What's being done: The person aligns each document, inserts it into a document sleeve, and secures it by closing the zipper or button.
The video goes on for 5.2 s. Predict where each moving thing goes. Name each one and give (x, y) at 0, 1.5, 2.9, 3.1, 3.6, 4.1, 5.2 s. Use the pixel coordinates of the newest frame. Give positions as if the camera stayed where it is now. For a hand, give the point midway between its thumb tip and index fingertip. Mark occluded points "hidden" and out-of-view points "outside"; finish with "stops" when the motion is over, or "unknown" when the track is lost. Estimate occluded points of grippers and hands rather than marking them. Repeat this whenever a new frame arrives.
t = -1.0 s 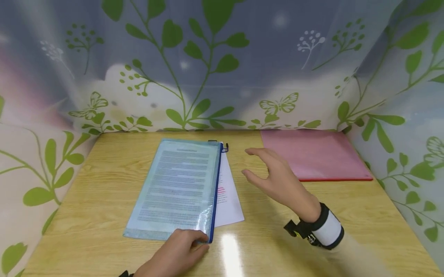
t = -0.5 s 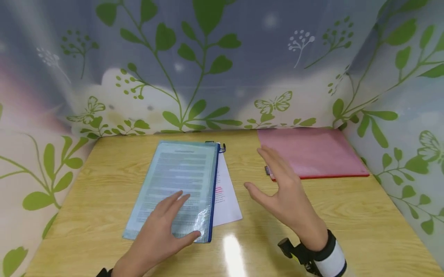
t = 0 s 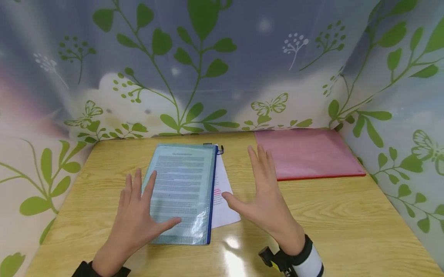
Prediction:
blue zipper document sleeve with printed page: (176, 190) (175, 190) (135, 187) (128, 186) (117, 186) (113, 182) (111, 179)
left hand: (170, 194) (143, 206) (103, 203) (95, 201) (88, 194) (85, 190) (87, 188)
right hand: (237, 169) (211, 198) (174, 191) (167, 191) (156, 188) (150, 183) (147, 186)

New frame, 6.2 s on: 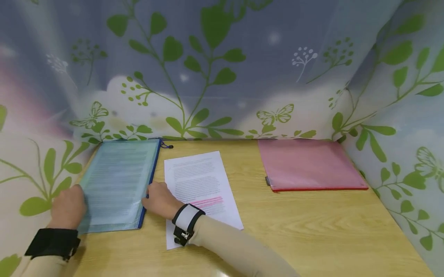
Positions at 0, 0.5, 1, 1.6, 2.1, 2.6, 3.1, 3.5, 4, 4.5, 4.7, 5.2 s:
pink document sleeve with red zipper: (309, 164) (309, 164) (309, 164) (309, 164) (309, 164) (309, 164) (309, 164) (309, 164) (308, 164) (308, 166) (306, 167) (299, 172)
left hand: (85, 195) (116, 190) (160, 190) (183, 199) (187, 204) stops
right hand: (153, 196) (169, 196) (228, 195) (255, 197) (272, 189) (279, 180) (281, 181) (281, 184) (280, 189) (279, 190) (277, 191) (271, 186)

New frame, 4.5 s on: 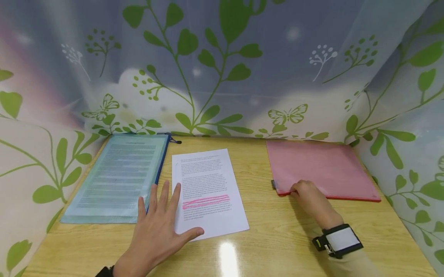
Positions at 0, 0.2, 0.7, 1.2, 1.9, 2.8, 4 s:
pink document sleeve with red zipper: (319, 168) (317, 170) (310, 175) (292, 174) (259, 168) (236, 168) (233, 171)
right hand: (288, 191) (286, 192) (279, 188) (269, 181) (246, 182) (223, 184) (216, 184)

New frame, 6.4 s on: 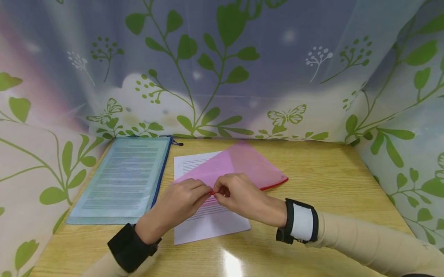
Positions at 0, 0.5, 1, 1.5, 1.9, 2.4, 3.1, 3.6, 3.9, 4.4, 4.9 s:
right hand: (217, 191) (219, 192) (221, 195) (224, 195) (228, 196) (231, 198) (234, 198) (234, 199) (235, 200) (238, 199) (242, 199)

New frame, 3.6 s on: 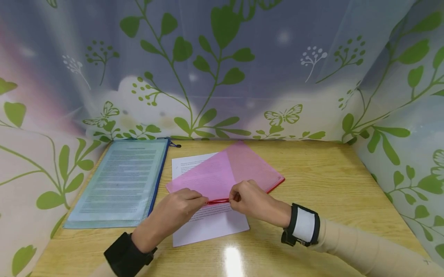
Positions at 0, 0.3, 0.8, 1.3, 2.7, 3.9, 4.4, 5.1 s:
right hand: (232, 200) (232, 200) (236, 200) (240, 199) (248, 199) (256, 198) (258, 197) (261, 196)

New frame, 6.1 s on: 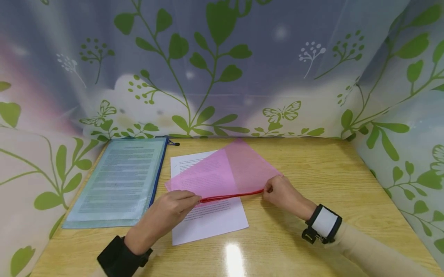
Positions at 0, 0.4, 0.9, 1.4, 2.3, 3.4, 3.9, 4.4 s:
right hand: (264, 193) (267, 192) (268, 191) (270, 190) (272, 189) (277, 187) stops

